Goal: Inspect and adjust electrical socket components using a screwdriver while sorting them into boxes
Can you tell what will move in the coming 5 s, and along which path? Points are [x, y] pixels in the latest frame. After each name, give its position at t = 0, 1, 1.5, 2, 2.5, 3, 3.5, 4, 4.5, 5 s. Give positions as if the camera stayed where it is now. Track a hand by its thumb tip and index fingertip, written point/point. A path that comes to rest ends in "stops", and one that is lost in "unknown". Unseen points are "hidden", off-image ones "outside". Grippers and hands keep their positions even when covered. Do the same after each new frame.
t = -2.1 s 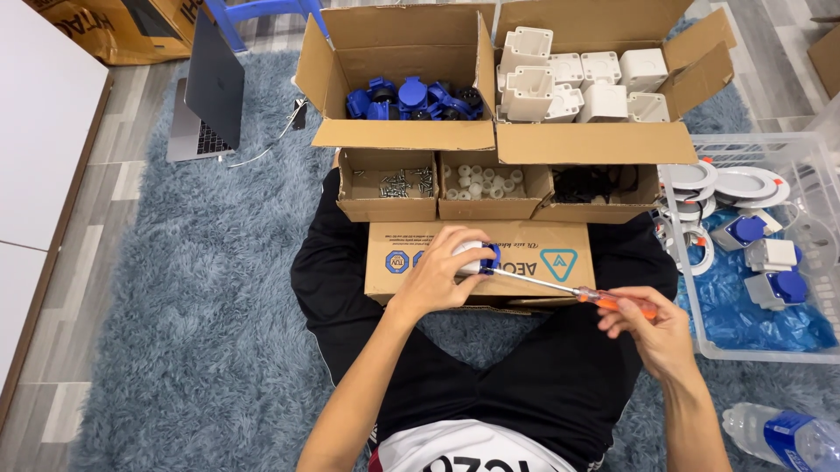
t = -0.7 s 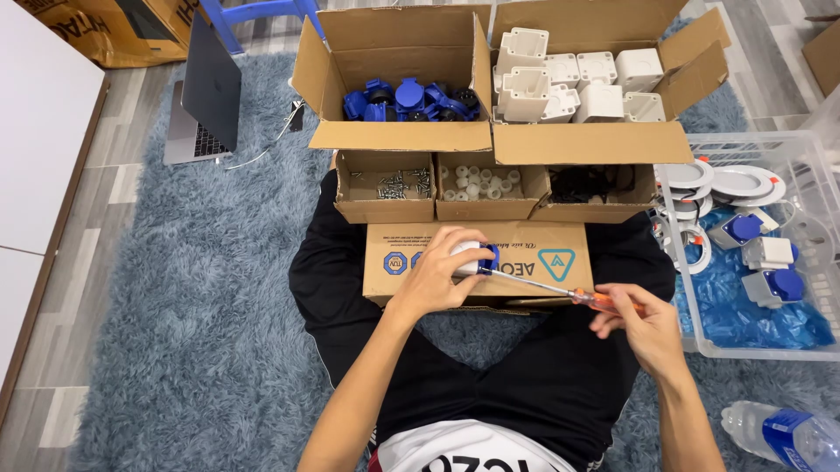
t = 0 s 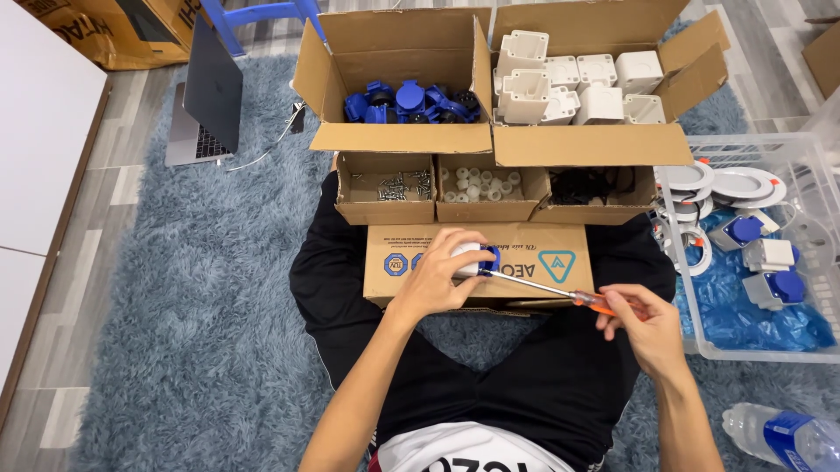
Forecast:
orange-handled screwdriver: [574, 295] [574, 292] [570, 295] [574, 289] [574, 290] [574, 293] [573, 293] [578, 291] [584, 291] [593, 282]
left hand: [487, 277]/[493, 259] [489, 278]/[496, 258] [486, 276]/[497, 258] [485, 276]/[496, 258] [484, 275]/[496, 259] [480, 277]/[494, 259] [479, 275]/[495, 259] [484, 268]/[497, 257] [488, 272]/[490, 257] [450, 218]/[451, 214]
right hand: [610, 295]/[601, 291] [611, 305]/[608, 291] [615, 293]/[602, 288] [601, 307]/[607, 283] [608, 303]/[612, 286] [613, 294]/[608, 283] [615, 292]/[603, 284] [616, 309]/[615, 295] [625, 312]/[627, 299] [636, 306]/[639, 291]

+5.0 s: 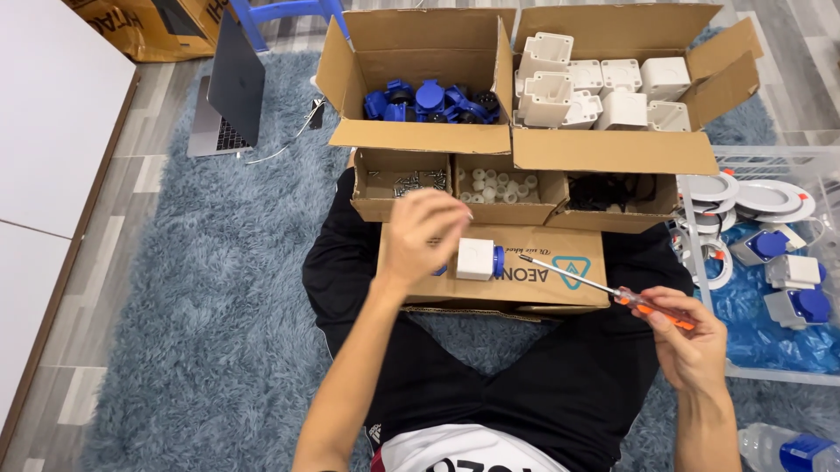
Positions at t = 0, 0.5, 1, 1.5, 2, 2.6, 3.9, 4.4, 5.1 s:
orange-handled screwdriver: [608, 291] [609, 282] [598, 288] [603, 292] [588, 290] [587, 290] [580, 298] stops
left hand: [466, 220]/[468, 217] [466, 227]/[454, 218] [499, 281]/[486, 242] [500, 281]/[487, 257] [498, 277]/[494, 258] [499, 278]/[499, 259] [495, 279]/[502, 260] stops
right hand: [652, 318]/[656, 303] [649, 317]/[655, 301] [661, 307]/[659, 296] [669, 304]/[666, 297] [649, 300]/[647, 293] [644, 296]/[640, 292] [631, 291]/[615, 294] [628, 309]/[630, 295] [622, 305]/[621, 297]

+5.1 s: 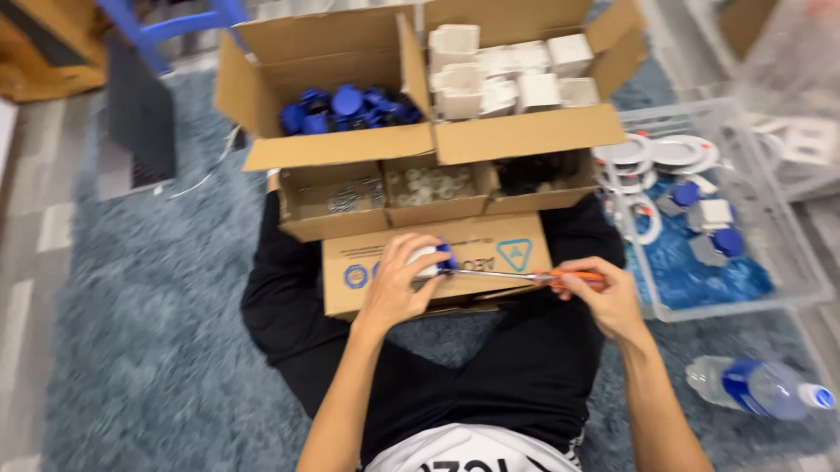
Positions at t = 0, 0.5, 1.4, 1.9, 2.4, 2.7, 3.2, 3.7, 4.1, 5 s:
orange-handled screwdriver: [530, 277] [529, 274] [528, 276] [530, 273] [529, 275] [529, 273] [530, 275] [537, 275] [546, 260] [511, 250]
left hand: [443, 276]/[449, 256] [448, 275]/[457, 257] [443, 277]/[450, 260] [443, 277]/[448, 260] [441, 276]/[448, 261] [440, 275]/[447, 260] [439, 274]/[447, 259] [444, 270]/[445, 259] [426, 249]/[426, 241] [444, 272]/[438, 236]
right hand: [564, 278]/[563, 270] [560, 281]/[560, 256] [567, 272]/[557, 263] [561, 286]/[567, 262] [564, 277]/[563, 259] [559, 285]/[562, 260] [564, 280]/[564, 271] [576, 287]/[576, 279] [580, 280]/[582, 272] [541, 265]/[543, 248]

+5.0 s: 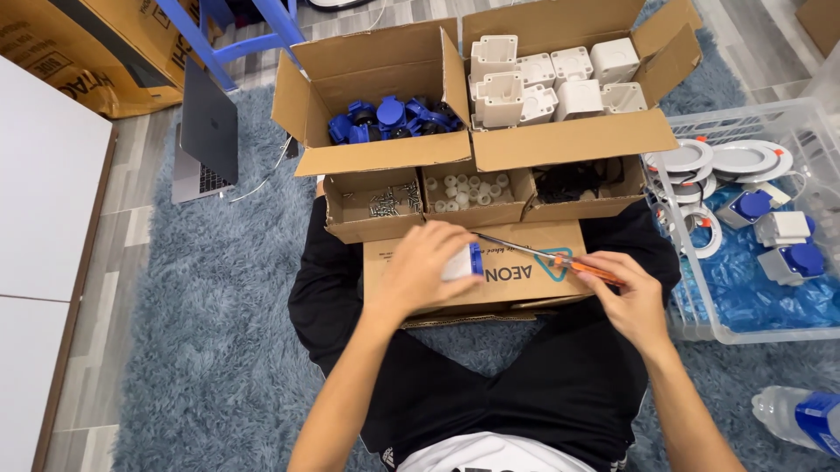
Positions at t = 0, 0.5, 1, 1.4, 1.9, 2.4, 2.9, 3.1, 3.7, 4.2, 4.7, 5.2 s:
orange-handled screwdriver: [549, 257] [540, 255] [532, 256] [535, 254] [537, 254] [537, 254] [537, 254] [537, 254] [528, 256] [568, 260] [527, 304] [532, 304]
blue socket with flip lid: [475, 260] [478, 267] [470, 268] [472, 266] [495, 278] [489, 282] [432, 267] [444, 275] [434, 277] [436, 277] [436, 285] [434, 293]
black rubber gasket: hidden hidden hidden hidden [506, 279] [502, 281] [620, 241] [581, 182] hidden hidden hidden hidden
left hand: [479, 276]/[474, 241] [487, 289]/[488, 244] [483, 291]/[484, 256] [486, 289]/[484, 253] [510, 311]/[498, 271] [508, 314]/[489, 273] [454, 284]/[421, 257] [441, 286]/[432, 256] [406, 268]/[435, 253] [410, 265]/[439, 258] [418, 273]/[442, 270] [427, 272]/[446, 282]
right hand: [580, 273]/[583, 256] [561, 268]/[558, 255] [558, 272]/[556, 261] [540, 269]/[537, 258] [509, 257]/[498, 248] [512, 272]/[503, 264] [603, 226]/[596, 220] [617, 179]/[622, 166] [518, 258]/[510, 251] [580, 274]/[563, 256] [540, 311]/[510, 297] [542, 304]/[507, 298]

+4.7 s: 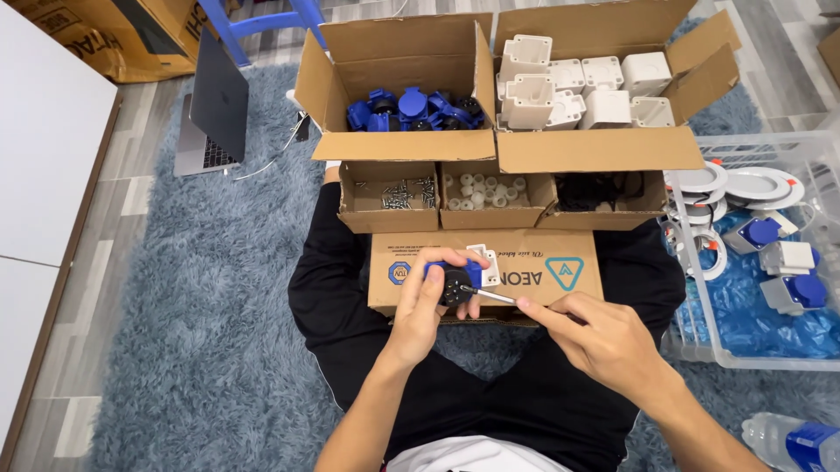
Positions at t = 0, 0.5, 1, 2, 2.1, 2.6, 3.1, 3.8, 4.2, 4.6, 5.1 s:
orange-handled screwdriver: [545, 311] [553, 311] [543, 335] [548, 338] [561, 334] [544, 339] [541, 337] [536, 341] [546, 329] [544, 328] [533, 335]
blue socket with flip lid: [454, 283] [452, 291] [453, 299] [454, 302] [457, 301] [452, 301] [444, 296] [449, 302] [440, 294] [449, 298] [447, 300]
left hand: [438, 270]/[462, 269] [447, 269]/[464, 282] [456, 280]/[473, 289] [453, 282]/[473, 290] [457, 277]/[475, 291] [453, 284]/[472, 288] [439, 277]/[458, 281] [444, 281]/[463, 287] [431, 274]/[452, 278] [442, 276]/[464, 286] [440, 279]/[459, 284]
right hand: [553, 319]/[525, 302] [558, 312]/[523, 303] [539, 337]/[505, 315] [536, 338]/[506, 322] [543, 328]/[508, 320] [528, 341]/[499, 317] [531, 338]/[498, 321] [514, 343]/[486, 321] [538, 327]/[498, 313] [532, 327]/[495, 314] [510, 336]/[485, 312]

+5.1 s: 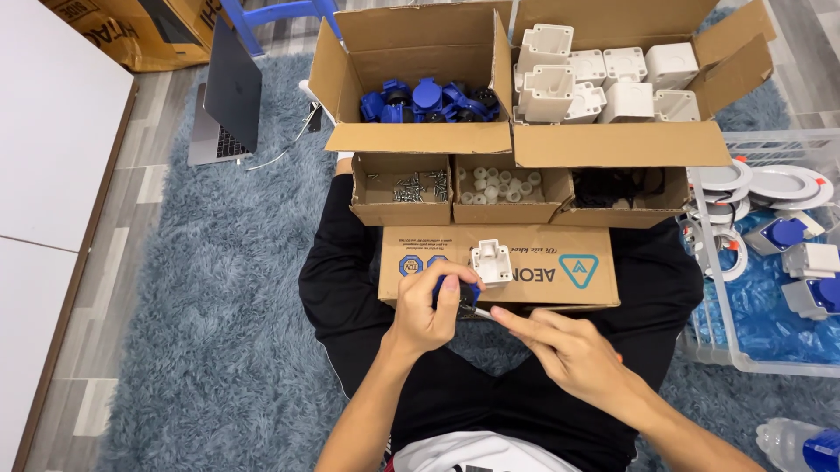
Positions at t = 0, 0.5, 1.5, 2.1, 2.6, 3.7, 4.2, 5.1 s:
orange-handled screwdriver: [547, 334] [555, 332] [557, 324] [551, 347] [615, 285] [555, 257] stops
blue socket with flip lid: [461, 296] [458, 294] [458, 297] [464, 303] [449, 290] [486, 300] [490, 317] [490, 310]
left hand: [455, 275]/[473, 280] [453, 271]/[473, 277] [452, 275]/[472, 282] [465, 283]/[482, 291] [466, 307]/[457, 265] [463, 284]/[492, 269] [446, 287]/[483, 278] [446, 278]/[500, 286]
right hand: [523, 334]/[498, 309] [543, 330]/[505, 313] [541, 320]/[508, 306] [525, 340]/[500, 315] [591, 280]/[578, 268] [488, 332]/[495, 277] [493, 349]/[500, 298] [538, 269]/[519, 283]

